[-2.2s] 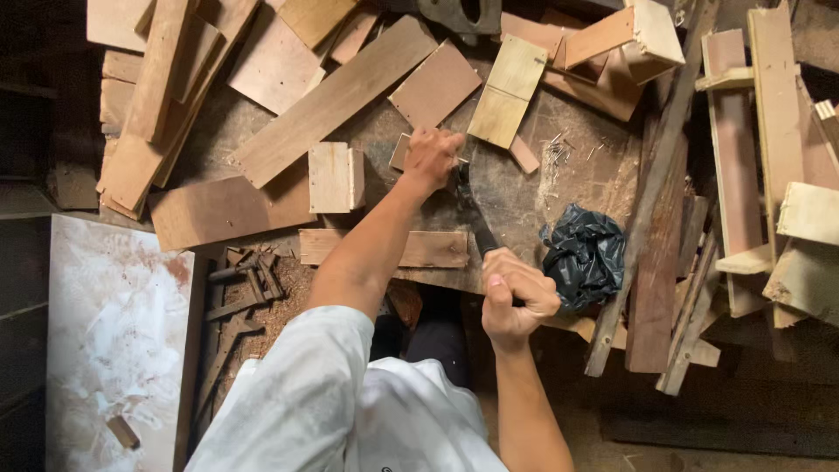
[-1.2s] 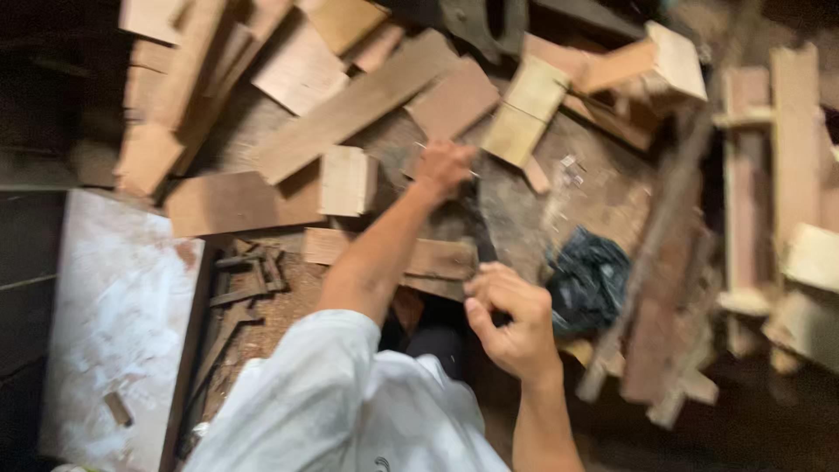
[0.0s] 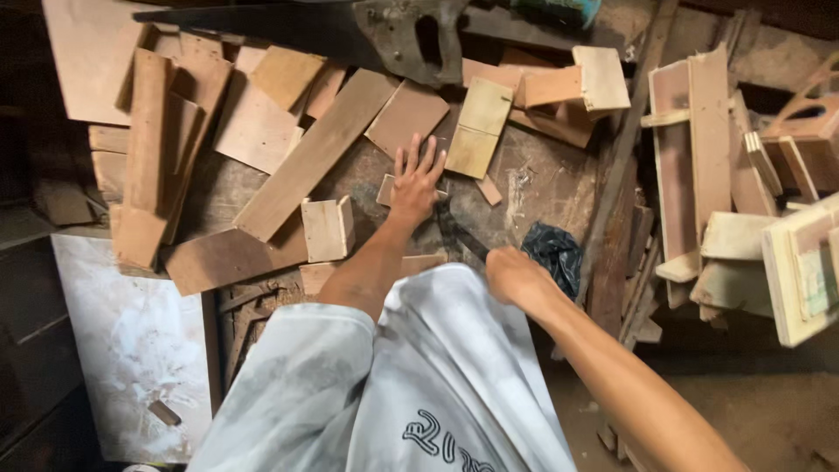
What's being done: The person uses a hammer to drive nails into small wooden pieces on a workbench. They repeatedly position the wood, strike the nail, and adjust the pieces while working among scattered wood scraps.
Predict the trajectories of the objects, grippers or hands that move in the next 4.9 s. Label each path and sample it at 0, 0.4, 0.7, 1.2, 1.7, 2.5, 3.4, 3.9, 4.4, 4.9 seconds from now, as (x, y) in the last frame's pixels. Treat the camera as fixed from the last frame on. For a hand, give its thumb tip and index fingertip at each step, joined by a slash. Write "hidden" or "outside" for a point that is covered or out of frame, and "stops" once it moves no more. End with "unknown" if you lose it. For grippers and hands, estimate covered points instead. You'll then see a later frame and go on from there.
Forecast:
black claw hammer: (472, 244) (473, 259) (475, 262) (471, 265) (468, 272) (481, 239) (469, 242) (463, 260) (470, 249) (457, 246)
small thin brown wood piece: (399, 193) (401, 203) (403, 189) (402, 187) (393, 201) (371, 184) (348, 190) (348, 202) (362, 205) (394, 177)
left hand: (434, 200)/(444, 161) (435, 196)/(446, 165) (442, 187)/(440, 182) (436, 185)/(439, 183) (435, 190)/(446, 172) (425, 174)/(418, 175) (407, 184)/(397, 180) (405, 193)/(395, 206) (413, 187)/(400, 186) (395, 176)/(404, 183)
right hand: (504, 283)/(501, 282) (503, 290)/(501, 288) (498, 304)/(500, 300) (495, 296)/(494, 294) (499, 291)/(496, 289) (518, 269)/(512, 259) (512, 279)/(510, 273) (485, 294)/(499, 290) (485, 285)/(499, 281) (485, 286)/(500, 293)

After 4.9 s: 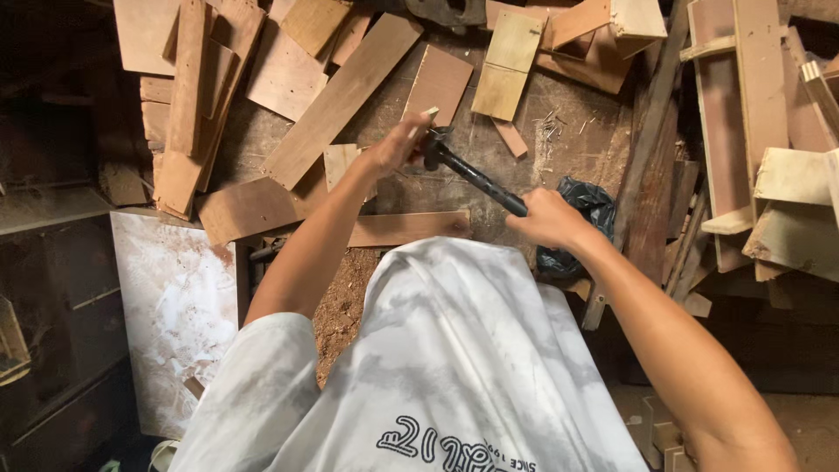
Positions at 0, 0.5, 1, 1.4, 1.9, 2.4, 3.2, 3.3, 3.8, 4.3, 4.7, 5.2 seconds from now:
black claw hammer: (482, 182) (469, 193) (481, 211) (494, 132) (511, 202) (547, 216) (528, 210) (527, 218) (520, 214) (498, 216) (485, 198) (471, 184)
small thin brown wood piece: (419, 128) (415, 140) (421, 156) (408, 146) (399, 139) (419, 158) (428, 172) (424, 168) (458, 192) (451, 173) stops
left hand: (420, 124)/(430, 138) (403, 108)/(424, 142) (427, 128)/(437, 146) (398, 108)/(417, 134) (404, 115)/(412, 129) (407, 136)/(429, 140) (419, 171)/(403, 164) (414, 170)/(400, 168) (460, 227)/(440, 189) (446, 203)/(438, 171) (456, 206)/(442, 179) (452, 205)/(447, 180)
right hand: (513, 223)/(529, 230) (497, 238)/(506, 244) (493, 252)/(514, 253) (477, 185)/(486, 190) (508, 241)/(523, 250) (544, 244)/(548, 258) (511, 236)/(515, 243) (511, 245)/(516, 250) (532, 255)/(540, 233) (531, 234)/(530, 234) (516, 193)/(517, 190) (494, 192)/(495, 184)

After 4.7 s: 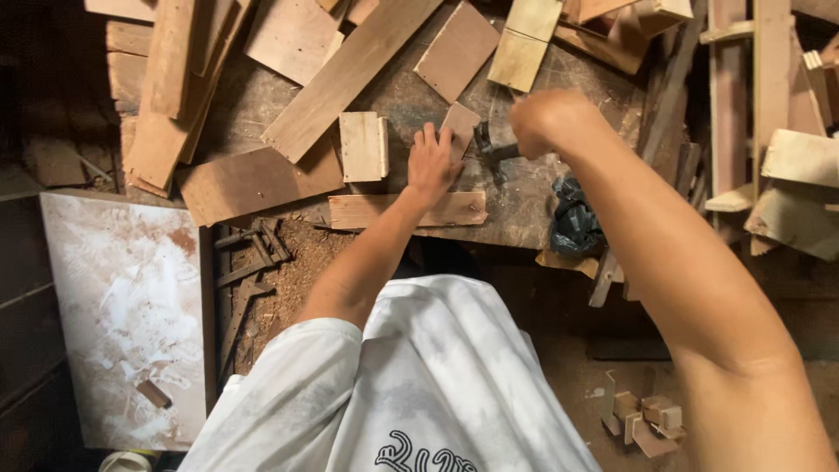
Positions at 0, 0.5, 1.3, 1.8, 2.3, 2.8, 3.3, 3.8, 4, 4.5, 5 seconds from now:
black claw hammer: (509, 149) (493, 133) (522, 121) (493, 135) (508, 126) (515, 162) (611, 169) (657, 179) (658, 177) (522, 106) (374, 129)
small thin brown wood piece: (455, 131) (459, 131) (459, 143) (456, 157) (459, 151) (460, 161) (476, 142) (485, 137) (495, 130) (495, 130) (439, 91)
pinkish-brown plywood rectangle: (456, 51) (456, 51) (456, 51) (456, 51) (459, 29) (463, 38) (464, 25) (450, 12) stops
left hand: (461, 165)/(449, 133) (458, 163)/(455, 135) (450, 140)/(449, 99) (454, 84)/(446, 94) (463, 73)/(436, 42) (475, 71)/(431, 35) (474, 58)/(437, 24) (468, 50)/(437, 26) (473, 46)/(440, 23) (516, 144)/(524, 105) (387, 118)/(384, 136)
right hand: (546, 143)/(543, 141) (520, 142)/(519, 134) (580, 70)/(569, 91) (518, 119)/(510, 137) (503, 121)/(512, 153) (521, 159)/(520, 179) (739, 201)/(711, 224) (774, 229)/(743, 249) (788, 219)/(750, 240) (553, 82)/(521, 104) (440, 133)/(456, 110)

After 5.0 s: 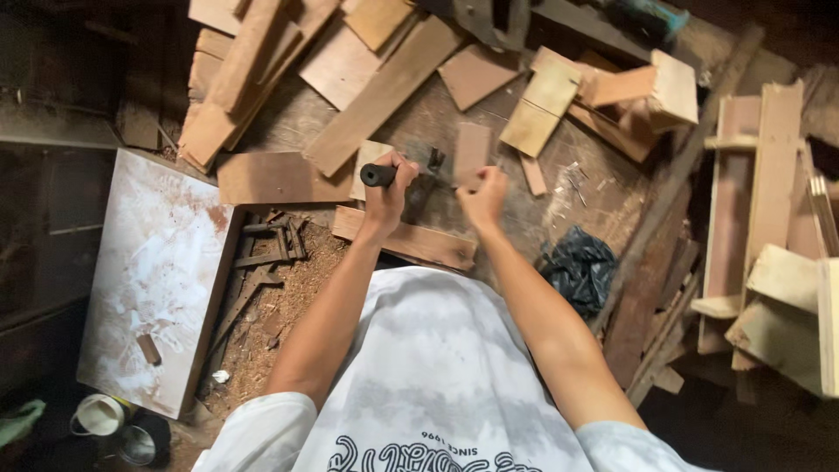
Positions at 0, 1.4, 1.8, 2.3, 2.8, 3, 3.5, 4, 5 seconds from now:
black claw hammer: (400, 174) (498, 227) (552, 235) (576, 122) (570, 134) (542, 148) (475, 167) (498, 225) (488, 226)
small thin brown wood piece: (471, 153) (317, 13) stops
yellowish plywood piece with a line across it: (541, 106) (541, 106) (541, 106) (559, 122) (545, 126) (508, 151) (404, 168) (416, 180) (415, 181)
pale chunky wooden block: (370, 165) (370, 165) (370, 165) (410, 188) (434, 191) stops
left hand: (413, 168)/(407, 183) (519, 248)/(516, 235) (513, 274)/(541, 210) (442, 176)/(410, 147) (440, 144)/(430, 130) (444, 139)/(433, 116) (380, 169)/(381, 167) (401, 197)/(390, 182) (443, 198)/(441, 154)
right hand: (463, 189)/(482, 173) (510, 196)/(494, 204) (542, 219)/(541, 222) (538, 119)/(579, 118) (556, 126)/(566, 132) (518, 154)/(530, 155) (454, 171)/(465, 168) (475, 222)/(484, 223) (477, 215)/(487, 217)

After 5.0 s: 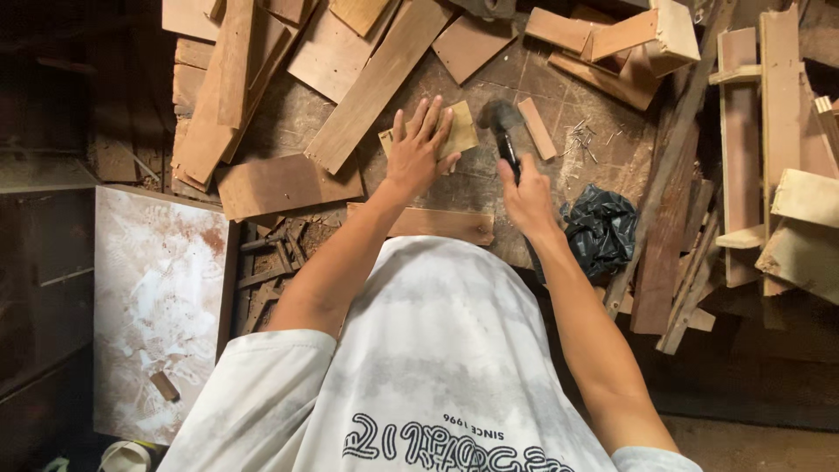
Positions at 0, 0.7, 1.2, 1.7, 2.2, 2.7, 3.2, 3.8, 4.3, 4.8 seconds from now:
black claw hammer: (515, 170) (538, 188) (545, 204) (510, 176) (513, 155) (502, 156) (492, 163) (522, 146) (516, 152) (490, 158)
left hand: (459, 154)/(450, 107) (542, 153)/(545, 147) (586, 89)/(592, 71) (448, 127)/(439, 95) (449, 124)/(437, 90) stops
right hand: (502, 160)/(511, 163) (533, 193)/(541, 199) (536, 201)/(542, 205) (500, 174)/(508, 187) (498, 160)/(501, 169) (490, 153)/(497, 164) (480, 157)/(490, 171) (503, 156)/(508, 168) (492, 157)/(495, 164) (482, 157)/(491, 176)

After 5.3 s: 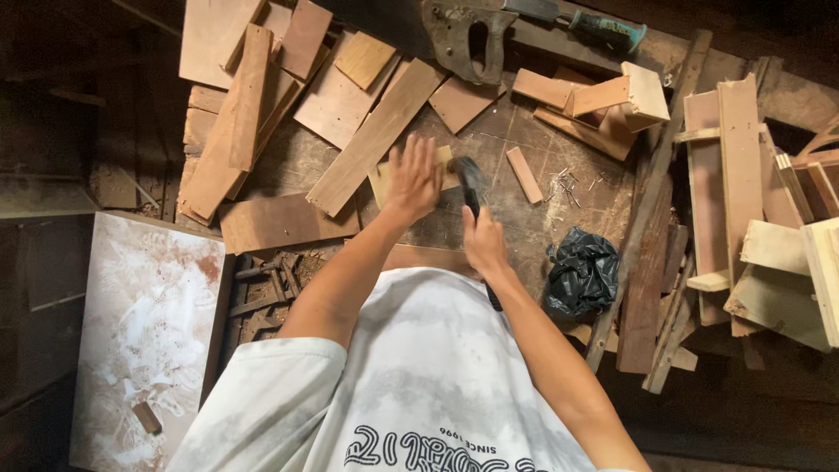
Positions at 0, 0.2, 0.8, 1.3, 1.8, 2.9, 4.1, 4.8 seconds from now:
black claw hammer: (475, 210) (492, 203) (479, 200) (479, 200) (478, 211) (481, 238) (477, 208) (540, 209)
yellowish plywood piece with a line across it: (414, 176) (414, 169) (430, 133) (441, 157) (446, 170) (432, 171) (424, 185) (491, 160)
left hand: (441, 167)/(430, 136) (450, 192)/(431, 137) (441, 152)/(442, 115) (441, 179)/(453, 137) (444, 191)/(462, 149) (449, 145)/(432, 182) (421, 164)/(427, 182) (488, 162)/(478, 163)
right hand: (468, 203)/(477, 211) (484, 204)/(488, 213) (473, 206)/(488, 220) (472, 207)/(488, 227) (476, 219)/(498, 241) (459, 236)/(479, 250) (476, 226)/(491, 237) (537, 226)/(531, 205)

